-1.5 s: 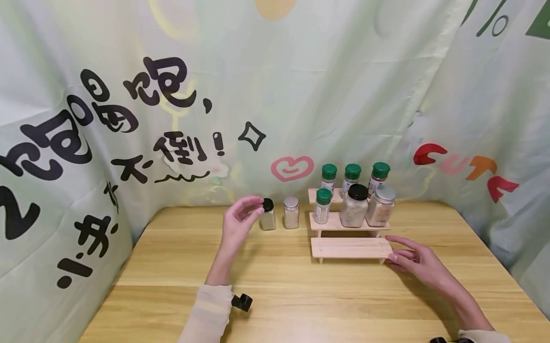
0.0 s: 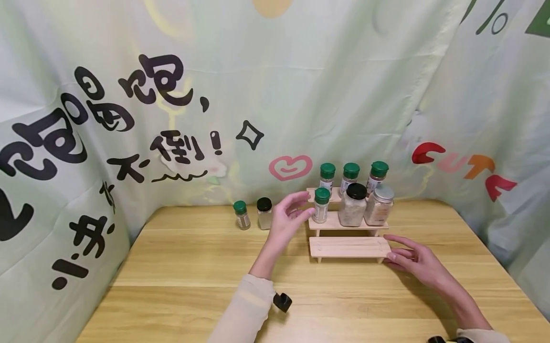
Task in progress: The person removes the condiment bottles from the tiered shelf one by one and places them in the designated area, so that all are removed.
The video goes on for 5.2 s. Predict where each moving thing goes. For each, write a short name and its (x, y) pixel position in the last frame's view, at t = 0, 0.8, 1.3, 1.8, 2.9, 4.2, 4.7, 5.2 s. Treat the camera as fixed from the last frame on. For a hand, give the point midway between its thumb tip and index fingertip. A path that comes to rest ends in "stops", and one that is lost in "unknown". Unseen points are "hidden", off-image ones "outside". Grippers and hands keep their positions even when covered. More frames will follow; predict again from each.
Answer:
small green-capped spice bottle with white label: (321, 205) (323, 205) (320, 209) (312, 215) (293, 227) (291, 232) stops
left hand: (316, 202) (332, 195) (328, 198) (320, 204) (298, 217) (297, 224) (295, 221) (301, 215)

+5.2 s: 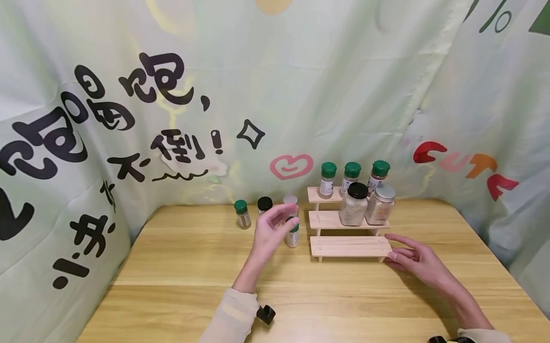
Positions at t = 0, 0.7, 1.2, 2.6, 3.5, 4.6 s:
large square jar with black lid: (354, 205) (354, 205) (354, 205) (354, 205) (356, 207) (345, 212)
left hand: (302, 214) (330, 208) (347, 197) (363, 193) (365, 195) (355, 199)

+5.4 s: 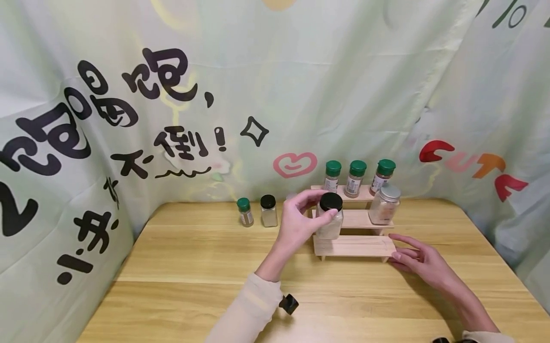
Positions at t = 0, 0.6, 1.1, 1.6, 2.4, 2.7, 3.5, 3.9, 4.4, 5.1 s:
large square jar with black lid: (329, 216) (306, 223) (293, 228) (283, 230) (272, 232) stops
left hand: (337, 204) (312, 211) (296, 216) (287, 220) (273, 221) (271, 222) (272, 222) (272, 220) (271, 215) (286, 218)

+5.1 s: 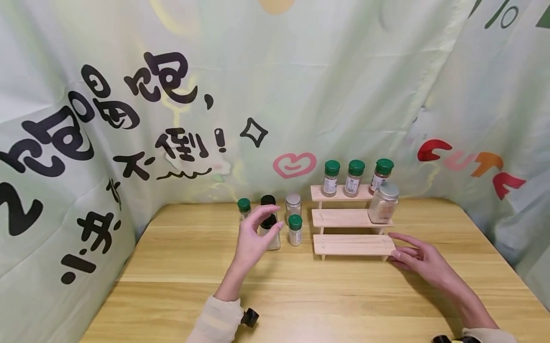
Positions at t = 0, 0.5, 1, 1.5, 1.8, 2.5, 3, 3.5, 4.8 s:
large square jar with silver lid: (383, 203) (383, 203) (383, 203) (383, 203) (383, 203) (383, 203) (383, 203) (385, 202) (372, 211)
left hand: (286, 218) (309, 226) (334, 222) (352, 215) (365, 209) (384, 196) (392, 191) (397, 190) (384, 199)

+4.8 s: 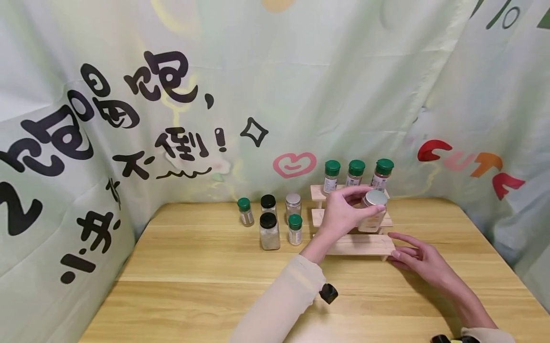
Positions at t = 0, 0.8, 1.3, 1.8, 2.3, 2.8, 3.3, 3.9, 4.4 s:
large square jar with silver lid: (372, 212) (341, 218) (322, 220) (302, 224) (287, 227) (268, 226) (254, 223) (241, 222) (242, 228)
left hand: (384, 200) (350, 206) (328, 209) (309, 214) (291, 216) (269, 215) (252, 214) (239, 214) (241, 219)

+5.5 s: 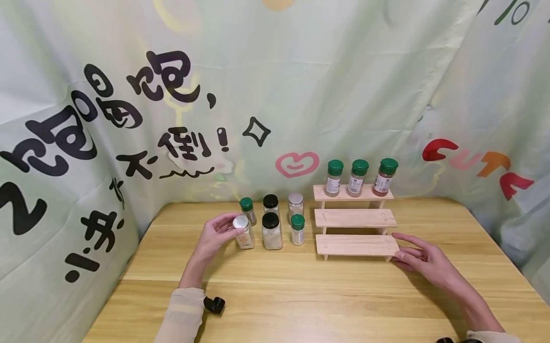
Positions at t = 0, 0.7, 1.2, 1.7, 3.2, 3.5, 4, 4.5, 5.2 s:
left hand: (244, 224) (243, 214) (256, 210) (278, 205) (331, 171) (339, 166) (342, 165) (344, 167) (345, 174)

